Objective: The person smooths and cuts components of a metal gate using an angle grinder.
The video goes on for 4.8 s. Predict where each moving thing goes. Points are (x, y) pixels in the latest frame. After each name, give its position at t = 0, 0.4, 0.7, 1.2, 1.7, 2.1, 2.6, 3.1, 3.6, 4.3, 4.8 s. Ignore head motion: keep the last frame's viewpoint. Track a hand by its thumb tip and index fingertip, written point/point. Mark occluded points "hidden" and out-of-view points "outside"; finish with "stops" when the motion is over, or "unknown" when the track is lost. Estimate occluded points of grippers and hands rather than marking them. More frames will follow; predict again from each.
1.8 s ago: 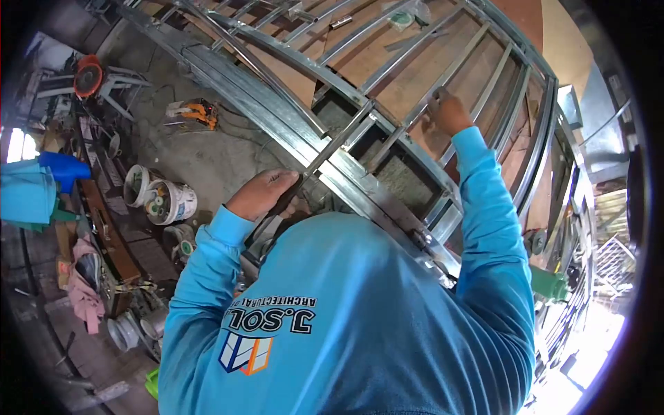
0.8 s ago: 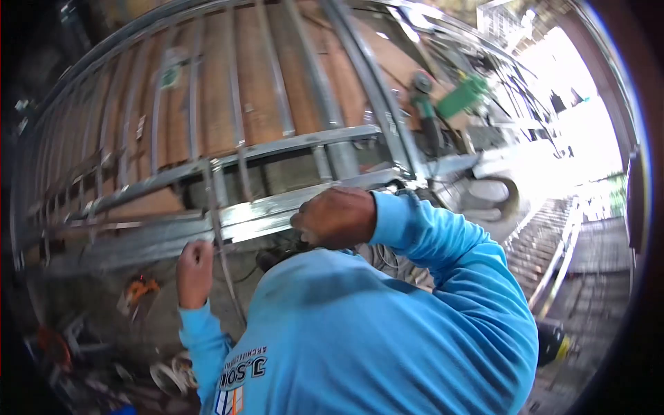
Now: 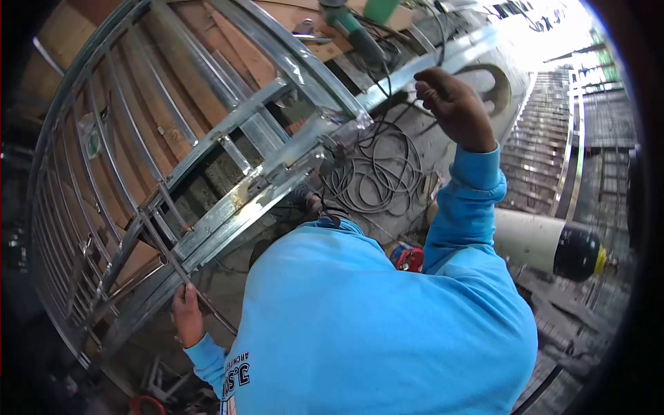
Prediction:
steel latch rod with bent handle: (176, 266) (176, 266) (176, 266) (182, 274) (185, 251) (206, 67) (287, 82) (283, 81) (367, 2) stops
green angle grinder: (351, 29) (351, 29) (351, 29) (351, 29) (351, 29) (351, 29) (351, 29) (345, 15) (436, 68) (402, 27) (400, 28)
left hand: (186, 285)/(191, 288) (177, 276)/(185, 286) (146, 257)/(153, 240) (156, 261)/(154, 253) (133, 269)/(120, 264) (180, 107)/(168, 114) (276, 99)/(263, 95) (254, 95)/(239, 92) (462, 175)/(439, 124) (435, 51)/(398, 37) (432, 53)/(356, 43)
right hand: (418, 89)/(419, 83) (452, 231)/(454, 222) (436, 226)/(437, 216) (440, 237)/(443, 228) (425, 232)/(429, 222) (438, 141)/(436, 136) (402, 59)/(404, 57) (355, 42)/(356, 36) (430, 103)/(437, 93) (446, 0)/(447, 3) (433, 2)/(435, 4)

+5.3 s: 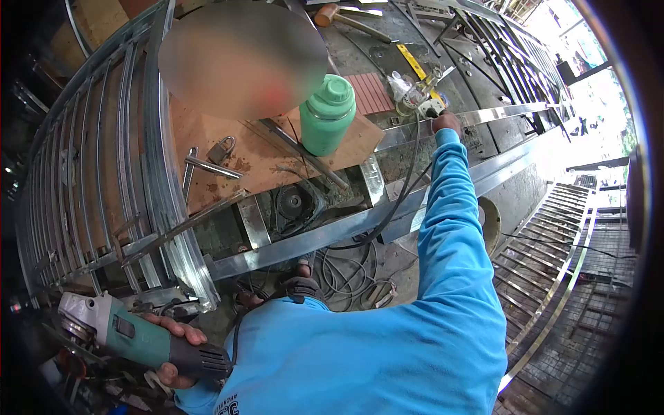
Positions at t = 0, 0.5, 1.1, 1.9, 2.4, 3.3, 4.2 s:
steel latch rod with bent handle: (161, 240) (161, 240) (161, 240) (161, 240) (200, 218) (213, 222) (209, 225)
green angle grinder: (140, 340) (147, 339) (151, 316) (224, 285) (217, 316) (208, 302) (208, 285)
left hand: (168, 366)/(151, 310) (181, 364)/(160, 312) (184, 344)/(194, 310) (98, 339)/(90, 324) (158, 253)/(156, 241) stops
right hand: (439, 118)/(440, 114) (432, 113)/(432, 109) (436, 104)/(437, 101) (227, 298)/(231, 252) (211, 321)/(233, 287) (205, 301)/(223, 272) (206, 288)/(222, 260)

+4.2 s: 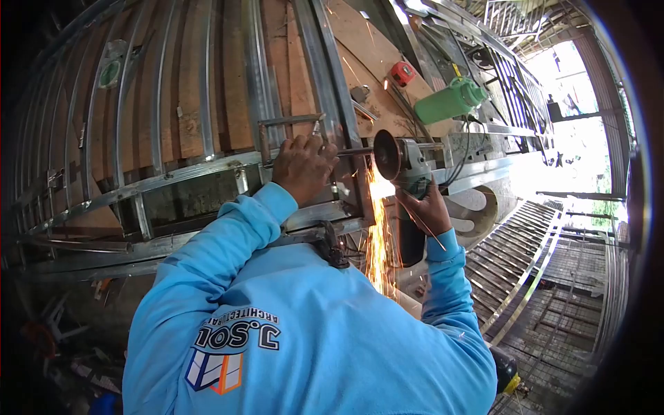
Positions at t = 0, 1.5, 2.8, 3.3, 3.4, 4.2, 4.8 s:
left hand: (333, 163)/(329, 152) (343, 159)/(319, 109) (340, 159)/(318, 109) (338, 159)/(322, 110) (338, 159)/(322, 111) (338, 157)/(323, 111) (336, 157)/(328, 110)

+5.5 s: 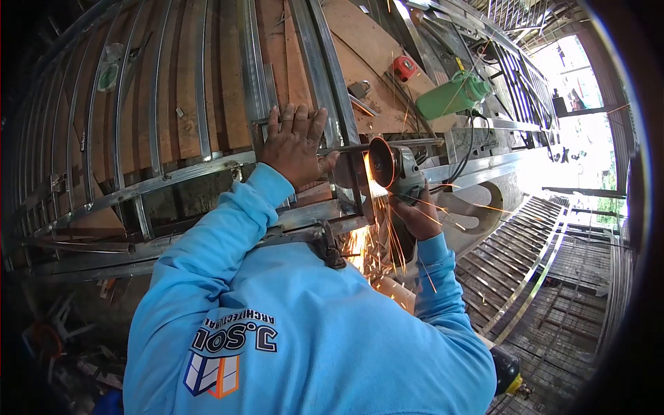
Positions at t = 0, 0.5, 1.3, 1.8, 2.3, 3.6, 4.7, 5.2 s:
steel latch rod with bent handle: (337, 149) (337, 149) (336, 148) (336, 147) (336, 146) (339, 145) (337, 136) (336, 135)
green angle grinder: (406, 191) (406, 192) (406, 189) (406, 187) (406, 184) (422, 200) (412, 187) (405, 180)
left hand: (333, 154)/(322, 108) (334, 154)/(323, 109) (334, 153)/(319, 107) (333, 152)/(318, 106) (332, 150)/(311, 105) (315, 160)/(303, 105) (309, 147)/(317, 104) (310, 146)/(318, 103)
right hand: (389, 199)/(403, 175) (390, 200)/(403, 180) (389, 197)/(403, 176) (391, 194)/(404, 172) (391, 193)/(405, 169) (409, 207)/(423, 184) (399, 195)/(411, 170) (391, 185)/(406, 162)

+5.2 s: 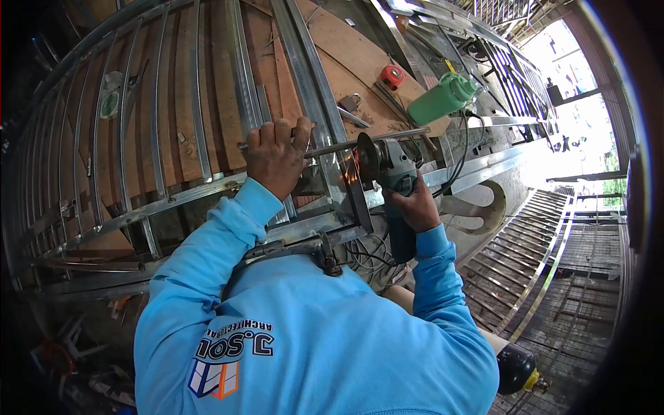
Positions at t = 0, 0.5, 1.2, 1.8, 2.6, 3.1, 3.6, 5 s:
left hand: (304, 162)/(306, 121) (301, 151)/(305, 123) (302, 143)/(304, 125) (303, 162)/(306, 126) (301, 162)/(305, 125) (303, 153)/(304, 126) (302, 158)/(305, 125) (307, 190)/(306, 152)

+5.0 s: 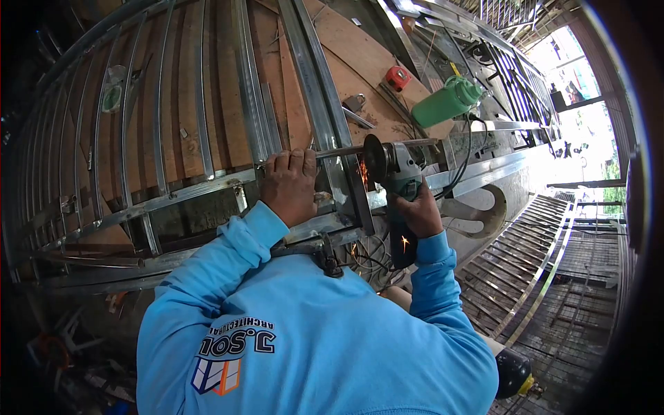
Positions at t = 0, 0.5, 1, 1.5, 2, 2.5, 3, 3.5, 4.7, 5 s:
steel latch rod with bent handle: (330, 154) (329, 155) (323, 155) (321, 152) (299, 159) (299, 159) (299, 159) (299, 159) (318, 185) (317, 187)
green angle grinder: (403, 190) (402, 183) (394, 195) (409, 180) (433, 194) (440, 164) (423, 150) (456, 155) (426, 170) (410, 163)
left hand: (310, 190)/(309, 152) (325, 200)/(308, 153) (316, 195)/(307, 152) (320, 193)/(311, 151) (375, 227)/(365, 172) (443, 249)/(421, 198) (446, 197)/(429, 174) (463, 218)/(451, 191) (324, 225)/(308, 213) (324, 225)/(309, 213)
right hand: (390, 196)/(403, 175) (387, 192)/(401, 170) (384, 202)/(394, 185) (398, 186)/(405, 165) (464, 184)/(431, 179) (464, 143)/(426, 145) (444, 130)/(408, 137) (473, 142)/(437, 134) (421, 190)/(432, 151) (413, 185)/(421, 149)

